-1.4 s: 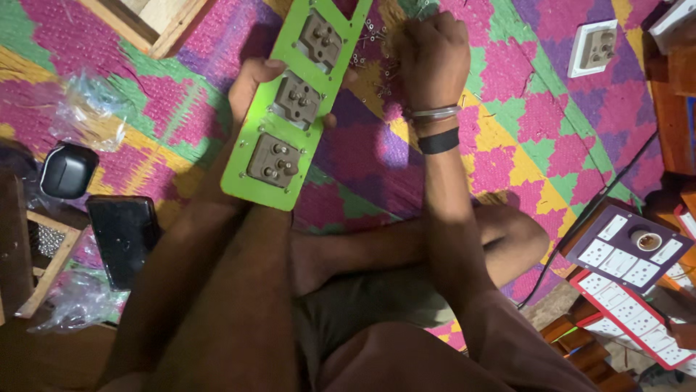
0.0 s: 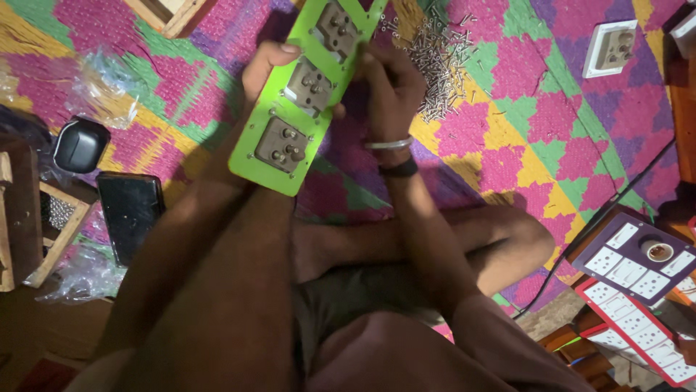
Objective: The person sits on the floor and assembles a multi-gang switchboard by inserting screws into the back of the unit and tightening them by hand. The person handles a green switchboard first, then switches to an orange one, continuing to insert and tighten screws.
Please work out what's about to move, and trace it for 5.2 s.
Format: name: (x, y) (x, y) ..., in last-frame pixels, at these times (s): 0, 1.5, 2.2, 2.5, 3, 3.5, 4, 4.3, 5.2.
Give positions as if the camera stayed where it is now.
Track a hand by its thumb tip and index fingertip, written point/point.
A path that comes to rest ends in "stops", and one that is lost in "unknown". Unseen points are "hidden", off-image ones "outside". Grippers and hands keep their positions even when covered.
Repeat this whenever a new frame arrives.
green switchboard panel: (322, 61) (321, 66) (324, 68) (328, 73) (329, 73) (326, 72) (320, 71) (323, 74) (338, 67)
left hand: (293, 47)/(343, 59) (289, 59)/(343, 50) (295, 60)/(344, 62) (301, 69)/(338, 52) (304, 69)/(345, 48) (295, 69)/(329, 29) (295, 65)/(325, 15) (299, 72)/(322, 13) (298, 71)/(330, 28)
right hand: (368, 55)/(366, 41) (405, 30)/(406, 27) (380, 18)/(382, 18) outside/(351, 5) (349, 1)/(346, 7) (348, 2)/outside (338, 5)/outside (340, 4)/(349, 1) outside/(381, 10)

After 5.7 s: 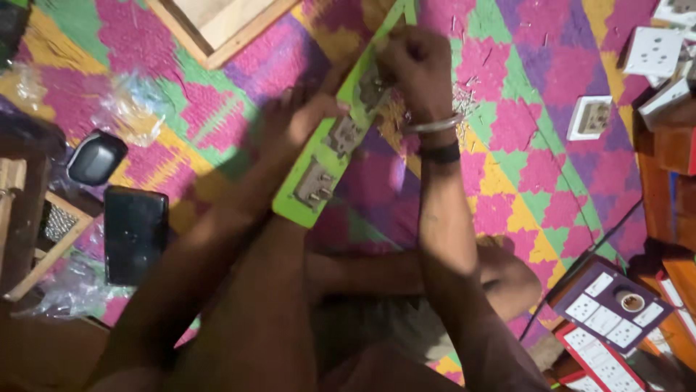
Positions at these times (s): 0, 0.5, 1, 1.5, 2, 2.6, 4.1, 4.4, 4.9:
green switchboard panel: (357, 111) (363, 97) (365, 100) (340, 70) (349, 60) (359, 61) (354, 56) (339, 47) (343, 50)
left hand: (324, 87)/(360, 60) (312, 93)/(355, 79) (303, 108)/(351, 109) (278, 94)/(339, 89) (289, 80)/(349, 68) (306, 78)/(351, 68) (298, 72)/(348, 78) (284, 64)/(339, 69) (285, 66)/(338, 69)
right hand: (386, 37)/(391, 50) (437, 12)/(437, 10) (447, 21)/(454, 26) (475, 22)/(464, 40) (403, 54)/(404, 39) (407, 79)/(407, 75) (391, 88)/(387, 75) (404, 81)/(408, 77) (370, 76)/(378, 65)

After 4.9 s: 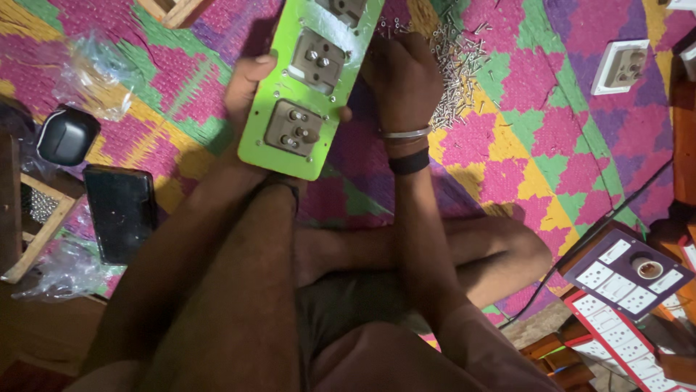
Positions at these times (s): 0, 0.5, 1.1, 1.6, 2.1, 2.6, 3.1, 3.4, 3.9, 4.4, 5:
green switchboard panel: (329, 33) (330, 40) (348, 45) (339, 39) (341, 36) (332, 26) (360, 38) (364, 45) (366, 42) (376, 44) (372, 44)
left hand: (267, 59)/(327, 54) (273, 65)/(335, 59) (296, 78)/(320, 13) (277, 68)/(325, 18) (282, 65)/(340, 63) (271, 58)/(336, 59) (334, 91)/(341, 31) (337, 100)/(350, 17) (330, 89)/(361, 15) (342, 91)/(337, 21) (344, 88)/(332, 10)
right hand: (368, 56)/(375, 43) (382, 45)/(388, 40) (382, 46)/(378, 48) (366, 71)/(367, 66) (381, 81)/(378, 54) (403, 19)/(405, 9) (432, 12)/(432, 12) (381, 31)/(385, 21) (383, 25)/(386, 17) (395, 21)/(395, 10) (381, 27)/(388, 11)

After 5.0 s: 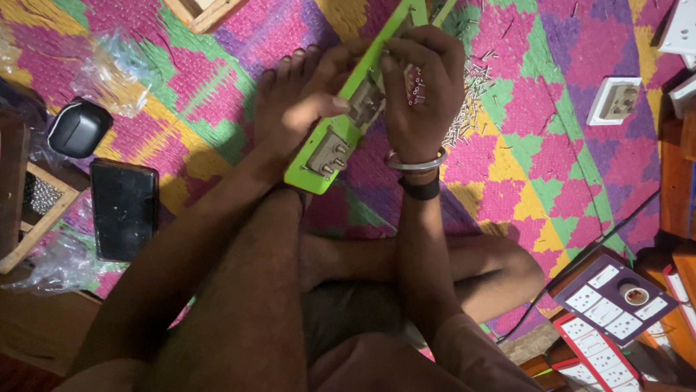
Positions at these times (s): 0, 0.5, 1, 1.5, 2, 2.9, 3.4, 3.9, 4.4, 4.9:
green switchboard panel: (378, 72) (377, 71) (377, 72) (385, 82) (383, 85) (401, 112) (415, 132) (413, 136) (398, 124) (393, 110)
white five-pin socket module: hidden hidden hidden hidden hidden hidden hidden (480, 135) (469, 115) (467, 110)
left hand: (351, 110)/(344, 40) (357, 111)/(349, 39) (344, 111)/(371, 53) (367, 126)/(391, 51) (355, 133)/(377, 71) (375, 146)/(361, 77) (365, 160)/(379, 97) (388, 145)/(373, 94) (368, 149)/(367, 80) (419, 148)/(459, 61)
right hand: (388, 58)/(396, 45) (391, 58)/(398, 47) (392, 60)/(400, 54) (420, 53)/(434, 58) (407, 63)/(429, 67) (610, 72)/(565, 97) unknown

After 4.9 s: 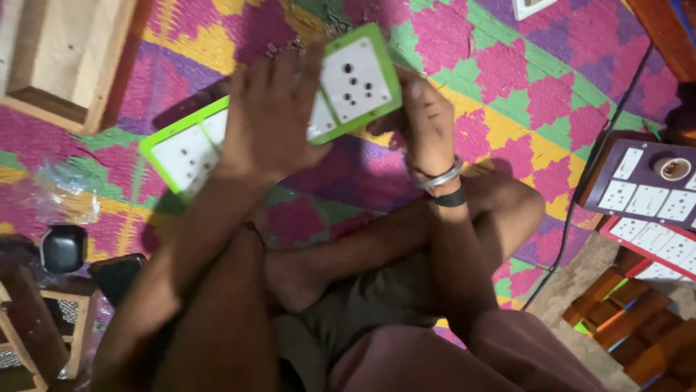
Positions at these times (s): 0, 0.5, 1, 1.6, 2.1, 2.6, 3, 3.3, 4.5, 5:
green switchboard panel: (277, 112) (215, 146) (212, 146) (213, 148) (211, 147) (208, 138) (206, 139) (210, 134) (205, 134) (230, 130)
white five-pin socket module: (355, 81) (296, 108) (296, 106) (295, 109) (295, 106) (299, 99) (297, 99) (301, 96) (299, 97) (299, 113)
small metal screw: hidden hidden hidden (402, 58) (368, 86) (334, 114) (327, 117) (327, 116) (328, 114) (333, 133)
small metal screw: hidden hidden hidden hidden hidden hidden hidden hidden (388, 95) (368, 95)
left hand: (326, 136)/(309, 40) (282, 143)/(249, 68) (273, 144)/(251, 68) (286, 150)/(249, 73) (288, 147)/(251, 69) (276, 149)/(252, 61) (277, 148)/(263, 69) (270, 147)/(267, 70) (272, 140)/(261, 69) (285, 129)/(257, 70)
right hand: (416, 82)/(396, 69) (371, 92)/(384, 64) (362, 82)/(374, 61) (413, 70)/(404, 69) (396, 86)/(392, 78) (346, 120)/(343, 108) (333, 123)/(337, 118) (333, 112)/(349, 97) (398, 97)/(391, 74) (402, 87)/(392, 81)

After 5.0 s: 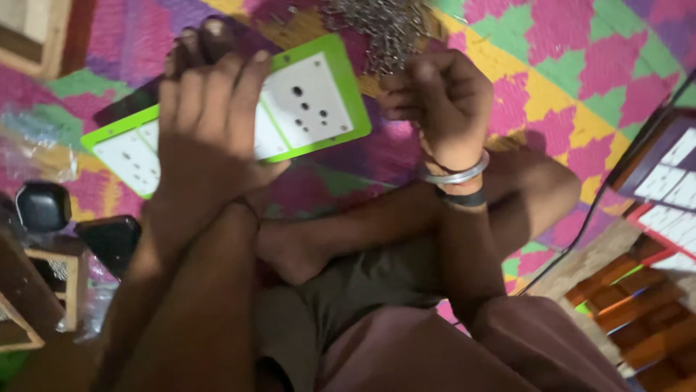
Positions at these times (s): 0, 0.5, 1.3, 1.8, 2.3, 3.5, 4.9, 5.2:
green switchboard panel: (226, 122) (219, 122) (216, 124) (218, 132) (216, 133) (224, 123) (217, 131) (214, 126)
white five-pin socket module: (306, 102) (323, 102) (329, 105) (327, 107) (319, 102) (331, 99) (327, 98) (323, 89)
small metal screw: (344, 127) (352, 126) (357, 129) (357, 131) (348, 123) (356, 123) (354, 118) (352, 110)
small metal screw: (386, 79) (359, 80) (350, 77) (345, 75) (334, 68) (349, 66) (344, 64) (339, 53)
left hand: (290, 120)/(256, 52) (282, 142)/(288, 67) (282, 142)/(297, 71) (283, 146)/(296, 72) (282, 149)/(284, 70) (291, 148)/(278, 58) (284, 136)/(275, 59) (284, 140)/(265, 54)
right hand: (427, 70)/(416, 62) (376, 85)/(373, 71) (352, 75)/(361, 46) (383, 57)/(385, 41) (469, 24)/(471, 14) (397, 68)/(393, 60) (378, 47)/(385, 26) (414, 43)/(425, 37)

